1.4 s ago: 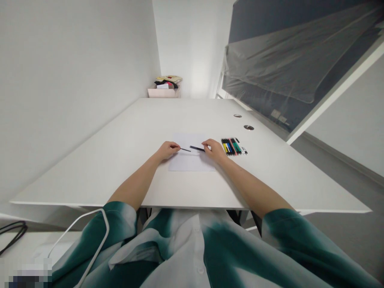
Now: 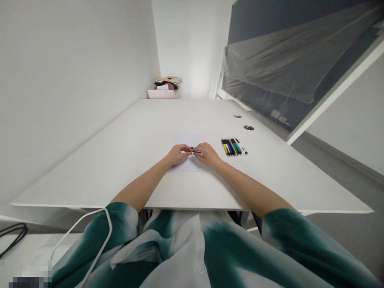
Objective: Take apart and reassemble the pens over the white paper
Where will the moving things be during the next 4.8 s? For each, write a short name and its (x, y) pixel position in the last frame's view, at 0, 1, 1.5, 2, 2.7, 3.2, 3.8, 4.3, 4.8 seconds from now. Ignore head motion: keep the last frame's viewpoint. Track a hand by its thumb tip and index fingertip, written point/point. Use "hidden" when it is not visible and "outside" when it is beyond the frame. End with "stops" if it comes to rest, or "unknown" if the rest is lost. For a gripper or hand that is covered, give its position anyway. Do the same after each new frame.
left hand: (191, 154)/(192, 152) (183, 151)/(184, 151) (183, 155)/(185, 153) (181, 152)/(183, 150) (175, 149)/(174, 146) (174, 149)/(174, 146) (175, 149)/(174, 146) (184, 151)/(186, 147) (192, 157)/(194, 153)
right hand: (194, 153)/(192, 153) (196, 153)/(195, 154) (195, 155)/(195, 156) (200, 150)/(198, 151) (206, 148)/(205, 149) (206, 148)/(205, 149) (206, 148)/(205, 149) (204, 149)/(202, 148) (199, 154)/(197, 153)

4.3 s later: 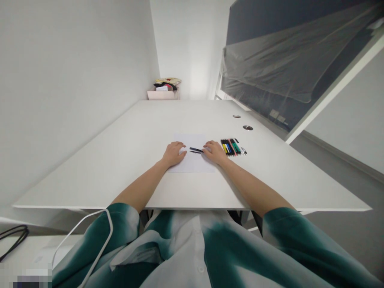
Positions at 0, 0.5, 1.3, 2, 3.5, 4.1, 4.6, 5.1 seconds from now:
thin black ink refill: (196, 152) (196, 152) (197, 155) (197, 155) (195, 154) (195, 153) (195, 153) (183, 147)
left hand: (184, 152)/(186, 147) (192, 157)/(194, 154) (189, 154)/(190, 156) (191, 154)/(192, 155) (188, 155)/(190, 154) (190, 154)/(192, 153) (192, 154)/(193, 155) (182, 148)/(182, 150)
right hand: (204, 150)/(202, 148) (199, 154)/(197, 153) (199, 155)/(197, 156) (196, 155)/(194, 155) (196, 155)/(193, 154) (197, 155)/(193, 155) (195, 155)/(192, 156) (203, 147)/(200, 147)

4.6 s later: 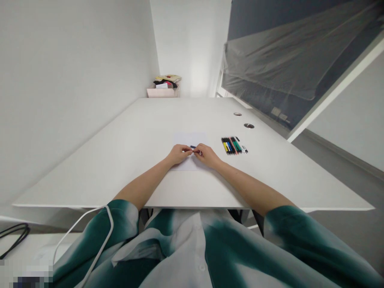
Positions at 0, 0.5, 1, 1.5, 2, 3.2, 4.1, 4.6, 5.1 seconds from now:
thin black ink refill: (195, 151) (183, 145) (180, 144) (178, 143) (178, 144) hidden hidden hidden hidden
left hand: (192, 153)/(193, 153) (182, 147)/(182, 149) (178, 146)/(178, 147) (176, 145)/(176, 147) (176, 145)/(176, 147) (185, 149)/(185, 150) stops
right hand: (195, 154)/(192, 154) (204, 145)/(201, 145) (203, 148)/(200, 148) (205, 146)/(202, 146) (205, 146)/(202, 146) (199, 150)/(195, 149) stops

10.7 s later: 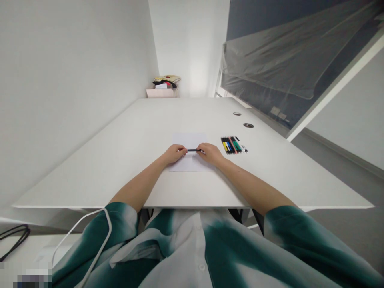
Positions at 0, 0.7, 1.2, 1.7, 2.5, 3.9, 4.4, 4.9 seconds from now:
black pen barrel: (194, 150) (194, 149) (195, 145) (201, 140) (201, 140) (213, 143) (213, 144) (219, 142)
left hand: (187, 150)/(187, 155) (186, 150)/(186, 152) (183, 151)/(184, 151) (188, 148)/(187, 148) (188, 148)/(187, 148) (182, 151)/(182, 148) stops
right hand: (198, 152)/(196, 151) (198, 151)/(198, 150) (203, 141)/(203, 142) (214, 132)/(201, 139) (212, 131)/(200, 139) (205, 144)/(207, 148) (205, 146)/(207, 149) (208, 139)/(211, 144)

